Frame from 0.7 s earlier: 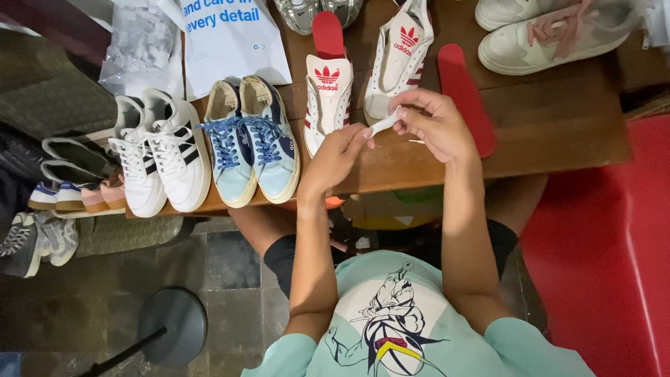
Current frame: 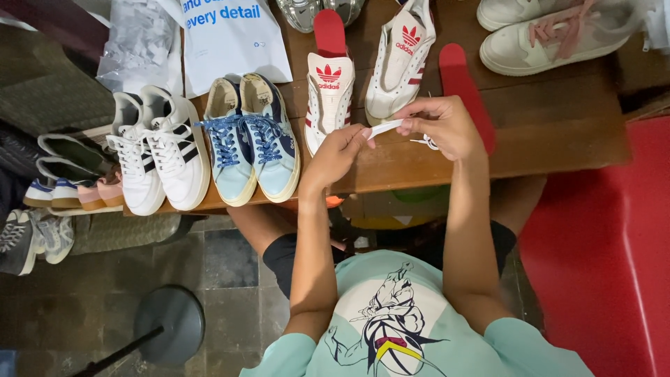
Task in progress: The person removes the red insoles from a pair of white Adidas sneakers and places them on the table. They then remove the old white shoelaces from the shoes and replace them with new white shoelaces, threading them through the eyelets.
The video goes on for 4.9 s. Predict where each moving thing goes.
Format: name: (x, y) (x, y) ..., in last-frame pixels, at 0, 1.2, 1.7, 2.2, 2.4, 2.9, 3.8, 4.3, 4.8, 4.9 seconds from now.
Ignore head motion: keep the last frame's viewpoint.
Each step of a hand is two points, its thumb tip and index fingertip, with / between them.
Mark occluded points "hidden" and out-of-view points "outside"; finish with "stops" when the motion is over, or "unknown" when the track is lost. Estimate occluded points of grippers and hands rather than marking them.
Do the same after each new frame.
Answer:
white Adidas sneaker with red insole sticking out: (329, 103) (329, 103) (329, 103) (329, 103) (329, 103) (329, 103) (329, 103) (316, 98) (404, 75) (445, 74)
folded white shoelace: (387, 127) hidden hidden (361, 61) (360, 58) (359, 58) (358, 58) (352, 54) (469, 26) (513, 30)
left hand: (365, 130)/(371, 149) (384, 141)/(383, 159) (384, 141)/(385, 161) (384, 141)/(385, 161) (383, 140)/(385, 161) (383, 139)/(385, 159) (379, 141)/(382, 158) stops

